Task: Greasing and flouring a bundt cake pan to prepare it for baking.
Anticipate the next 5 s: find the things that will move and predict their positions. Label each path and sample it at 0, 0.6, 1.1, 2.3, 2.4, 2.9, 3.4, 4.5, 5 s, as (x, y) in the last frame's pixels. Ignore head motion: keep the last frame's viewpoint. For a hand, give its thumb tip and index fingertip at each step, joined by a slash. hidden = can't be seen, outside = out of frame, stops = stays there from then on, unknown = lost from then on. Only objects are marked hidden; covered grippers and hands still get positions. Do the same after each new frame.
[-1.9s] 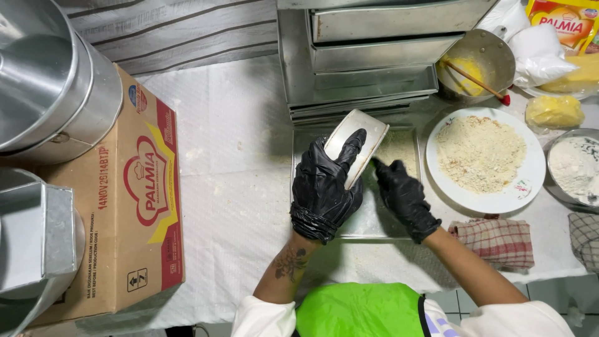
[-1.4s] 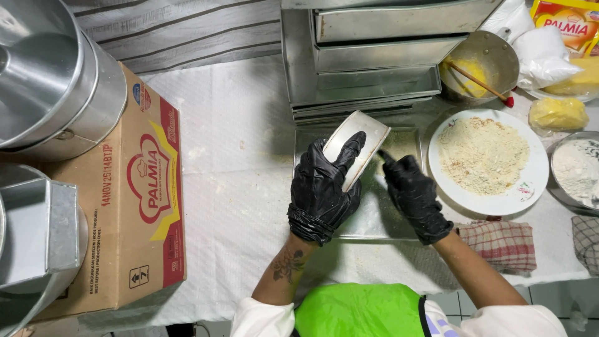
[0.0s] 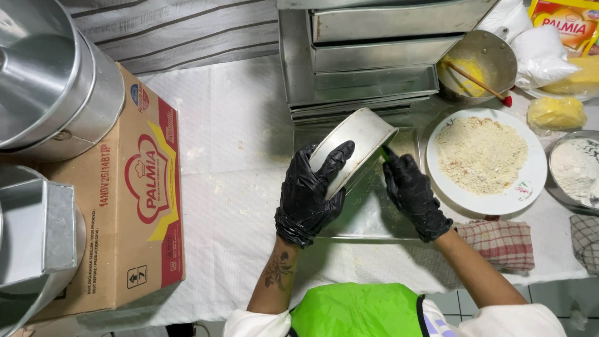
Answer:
round metal bundt pan: (352, 152) (349, 150) (342, 153) (355, 145) (354, 144) (356, 146) (355, 145) (337, 148) (341, 147)
green plastic spatula: (385, 154) (377, 158) (370, 161) hidden hidden hidden (382, 159) hidden hidden
left hand: (349, 184)/(345, 147) (342, 183)/(340, 144) (334, 192)/(331, 153) (352, 168)/(358, 130) (352, 165)/(359, 127) (350, 166)/(360, 128) (351, 171)/(358, 132) (331, 176)/(340, 136) (337, 165)/(341, 134)
right hand: (383, 170)/(382, 156) (383, 161)/(385, 149) (370, 169)/(370, 161) (385, 164)/(390, 144) (375, 172)/(382, 156) (374, 186)/(376, 169) (386, 178)/(380, 164) (376, 147)/(366, 125) (361, 169)/(359, 157)

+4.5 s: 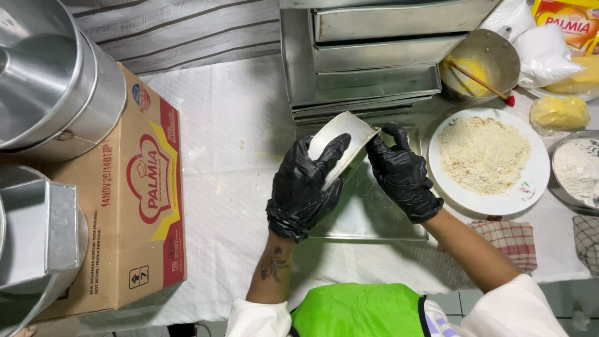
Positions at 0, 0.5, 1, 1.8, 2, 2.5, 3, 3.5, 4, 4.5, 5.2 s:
round metal bundt pan: (342, 149) (345, 148) (345, 149) (349, 150) (352, 151) (353, 150) (354, 150) (354, 155) (348, 162) (361, 153) (362, 153)
green plastic spatula: hidden hidden hidden hidden (382, 167) (385, 163) (400, 159) (393, 162) hidden hidden hidden
left hand: (335, 177)/(345, 137) (341, 166)/(346, 135) (343, 180)/(348, 151) (345, 187)/(346, 155) (349, 184)/(350, 152) (351, 185)/(351, 152) (353, 184)/(350, 150) (353, 191)/(348, 157) (339, 205)/(330, 167) (362, 176)/(343, 123) (360, 176)/(362, 145)
right hand: (379, 148)/(371, 125) (364, 169)/(362, 157) (360, 173)/(359, 162) (378, 181)/(377, 168) (385, 180)/(384, 167) (396, 176)/(393, 159) (396, 171)/(406, 153) (394, 172)/(393, 156) (387, 152)/(385, 140) (365, 166)/(381, 152) (362, 178)/(362, 169)

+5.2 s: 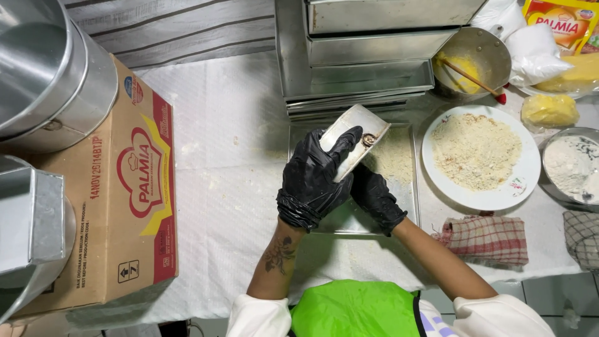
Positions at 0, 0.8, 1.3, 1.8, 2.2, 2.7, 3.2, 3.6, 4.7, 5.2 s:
round metal bundt pan: (353, 142) (356, 144) (355, 144) (348, 147) (346, 146) (353, 153) (352, 162) (347, 182) (298, 175) (295, 174)
green plastic spatula: hidden hidden hidden hidden (358, 240) (355, 250) (401, 226) (401, 226) (386, 196) (362, 186)
left hand: (351, 166)/(353, 134) (364, 181)/(353, 137) (346, 168)/(356, 134) (331, 167)/(343, 136) (342, 168)/(345, 139) (342, 181)/(346, 155) (332, 204)/(326, 173) (329, 223)/(316, 204) (253, 183)/(234, 169) (253, 180)/(233, 164)
right hand: (355, 174)/(356, 165) (383, 168)/(387, 151) (365, 166)/(365, 160) (346, 166)/(360, 152) (322, 198)/(331, 181) (339, 214)/(331, 198) (405, 175)/(399, 171) (405, 169)/(396, 156) (387, 203)/(397, 179) (367, 190)/(363, 175)

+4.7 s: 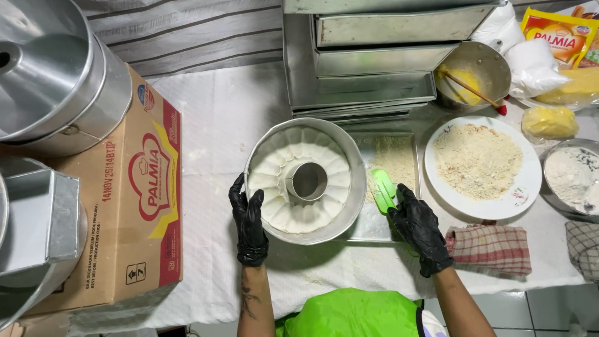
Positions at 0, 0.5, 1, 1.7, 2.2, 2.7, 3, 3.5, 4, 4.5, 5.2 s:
round metal bundt pan: (305, 181) (301, 179) (296, 177) (301, 177) (295, 170) (305, 177) (323, 177) (283, 162) (277, 160) (316, 180) (335, 183)
green plastic spatula: (391, 202) (369, 191) (393, 195) (389, 186) (396, 200) (382, 179) (401, 189) (360, 212) (332, 223) (383, 196) (364, 168)
left hand: (261, 187)/(242, 173) (261, 184)/(242, 169) (257, 187)/(237, 172) (262, 186)/(242, 170) (260, 185)/(240, 168) (280, 193)/(264, 168) (294, 197)/(286, 185) (239, 199)/(219, 192) (236, 191)/(209, 187) (274, 179)/(258, 162) (298, 172)/(289, 157)
right hand: (391, 209)/(401, 186) (371, 196)/(368, 181) (398, 203)/(394, 194) (387, 189)/(389, 181) (398, 204)/(391, 195) (385, 194)/(375, 179) (399, 190)/(396, 177) (359, 217)/(358, 205) (341, 229)/(337, 219) (380, 198)/(386, 188) (350, 166)/(353, 152)

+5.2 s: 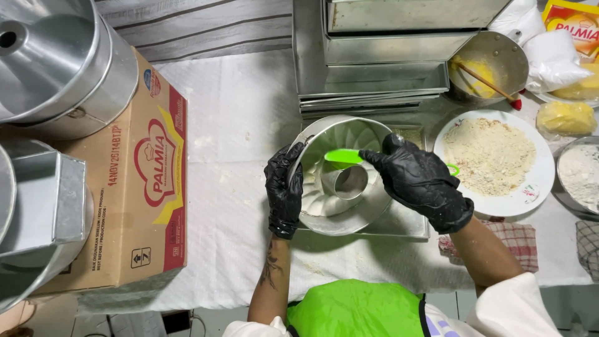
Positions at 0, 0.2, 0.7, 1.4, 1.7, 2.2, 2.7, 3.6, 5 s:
round metal bundt pan: (343, 175) (345, 173) (348, 170) (348, 165) (346, 165) (340, 163) (346, 167) (333, 153) (339, 155)
green plastic spatula: (374, 159) (377, 161) (376, 144) (397, 123) (392, 137) (377, 145) (395, 140) (394, 147) (412, 129)
left hand: (304, 162)/(296, 147) (310, 162)/(301, 145) (316, 146)/(312, 132) (320, 130)/(321, 115) (321, 128)/(323, 112) (319, 129)/(321, 112) (323, 131)/(327, 113) (313, 122)/(317, 102) (313, 135)/(317, 109)
right hand: (357, 158)/(361, 143) (359, 149)/(375, 148) (375, 148)/(383, 143) (392, 139)/(386, 113) (375, 124)/(371, 114) (355, 150)/(351, 138) (367, 137)/(365, 125) (370, 144)/(369, 130) (372, 123)/(375, 113)

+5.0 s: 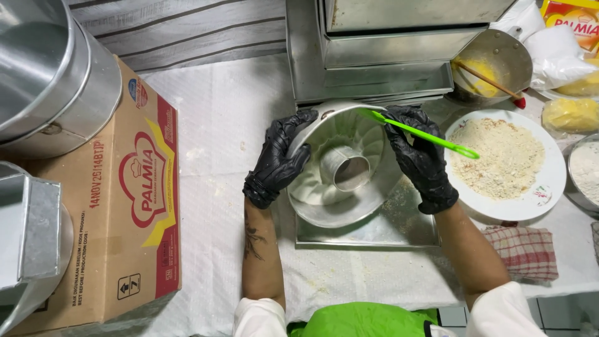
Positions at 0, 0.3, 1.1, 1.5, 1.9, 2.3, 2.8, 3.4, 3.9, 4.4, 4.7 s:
round metal bundt pan: (343, 165) (344, 193) (341, 185) (344, 185) (343, 184) (345, 182) (343, 180) (343, 175) (348, 181) (346, 173) (348, 174)
green plastic spatula: (421, 134) (382, 148) (380, 156) (392, 146) (387, 155) (396, 150) (383, 163) (382, 158) (387, 150) (378, 159) (382, 154)
left hand: (314, 144)/(317, 116) (322, 147)/(323, 129) (321, 145)/(321, 126) (321, 143)/(323, 123) (319, 145)/(321, 125) (319, 144)/(321, 124) (318, 143)/(321, 125) (315, 141)/(315, 124) (323, 144)/(323, 127) (315, 139)/(325, 120) (321, 137)/(330, 119)
right hand: (378, 129)/(380, 118) (361, 132)/(359, 125) (355, 159)/(351, 145) (363, 149)/(362, 138) (365, 158)/(362, 146) (364, 156)/(361, 141) (358, 160)/(351, 150) (356, 156)/(349, 145) (357, 131)/(360, 123) (353, 156)/(347, 146) (356, 153)/(355, 145)

